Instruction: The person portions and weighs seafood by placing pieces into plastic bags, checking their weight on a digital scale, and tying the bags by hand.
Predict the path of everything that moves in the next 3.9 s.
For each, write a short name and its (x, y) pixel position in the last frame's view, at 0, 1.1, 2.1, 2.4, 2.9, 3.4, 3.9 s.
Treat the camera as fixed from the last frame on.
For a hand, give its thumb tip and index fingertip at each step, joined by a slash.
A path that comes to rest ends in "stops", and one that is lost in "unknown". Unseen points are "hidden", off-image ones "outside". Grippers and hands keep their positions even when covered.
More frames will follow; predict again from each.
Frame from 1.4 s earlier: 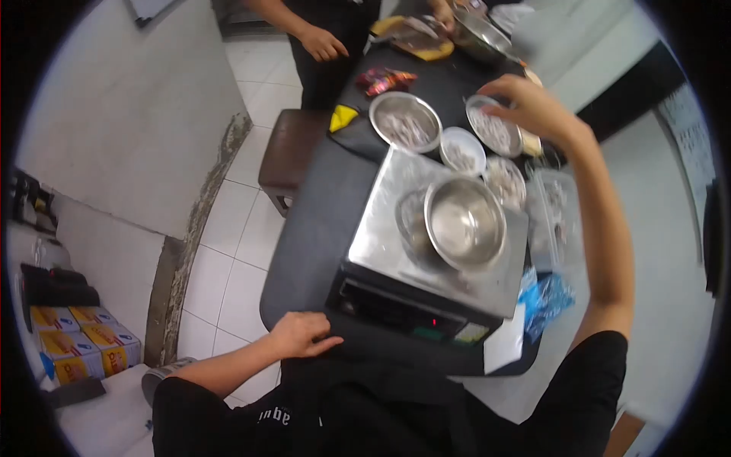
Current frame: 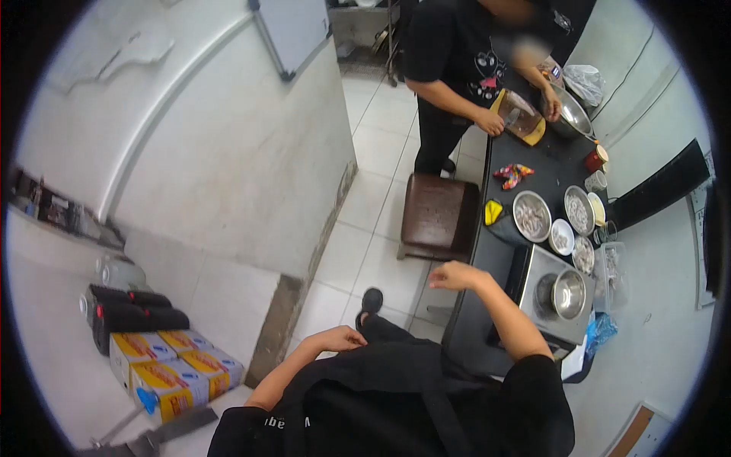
left hand: (358, 348)/(364, 345) (395, 60)/(395, 58) outside outside unknown
right hand: (432, 287)/(433, 277) (437, 122)/(437, 126) (415, 18)/(412, 19) (421, 9)/(417, 12) unknown

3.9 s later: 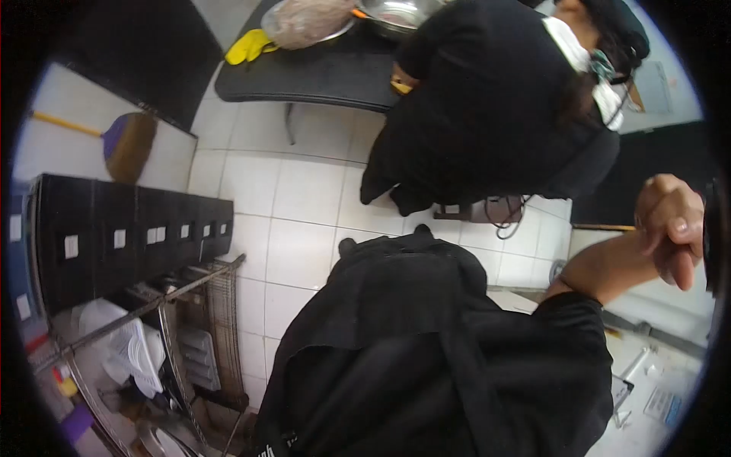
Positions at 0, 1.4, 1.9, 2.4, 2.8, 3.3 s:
dark smartphone with purple trim: hidden hidden hidden (653, 199) (657, 178) (643, 163)
left hand: (44, 327)/(40, 342) outside (552, 35)/(535, 33) (685, 200)/(679, 193) (658, 177)/(656, 179) (651, 179)/(648, 182)
right hand: (679, 312)/(673, 232) (680, 268)/(677, 247) (671, 259)/(670, 250) (645, 228)/(639, 225) (647, 191)/(635, 190) (641, 163)/(634, 163)

